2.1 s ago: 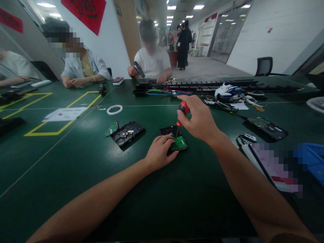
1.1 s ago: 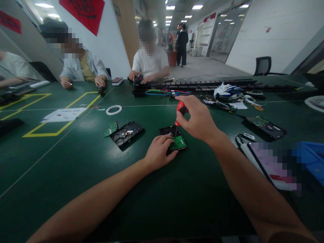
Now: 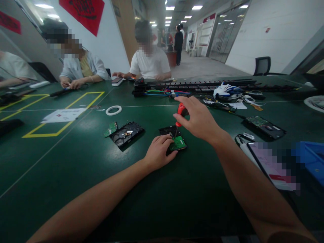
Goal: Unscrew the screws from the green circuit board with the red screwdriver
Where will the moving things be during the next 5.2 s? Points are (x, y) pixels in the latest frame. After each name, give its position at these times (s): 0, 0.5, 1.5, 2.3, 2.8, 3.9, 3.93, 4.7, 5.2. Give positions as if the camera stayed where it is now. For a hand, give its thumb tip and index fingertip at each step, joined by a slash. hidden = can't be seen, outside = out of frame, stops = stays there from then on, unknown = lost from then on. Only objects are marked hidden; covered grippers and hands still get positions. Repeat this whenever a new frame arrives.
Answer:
right hand: (177, 114)/(174, 100) (177, 113)/(175, 100) (179, 113)/(175, 96) (176, 115)/(175, 99) (178, 113)/(176, 97) (181, 109)/(174, 97) (181, 109)/(174, 97) (177, 110)/(178, 99) (177, 110)/(177, 100)

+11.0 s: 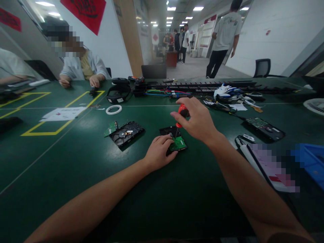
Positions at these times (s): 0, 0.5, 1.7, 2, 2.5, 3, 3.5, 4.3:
red and black screwdriver: (180, 117) (180, 117) (181, 115) (179, 116) (179, 116) (180, 116) (182, 113) (194, 127)
right hand: (174, 113)/(176, 104) (177, 114)/(176, 101) (178, 114)/(178, 98) (178, 115)/(175, 97) (177, 115)/(174, 97) (179, 115)/(175, 97) (179, 111)/(182, 93) (184, 125)/(184, 126)

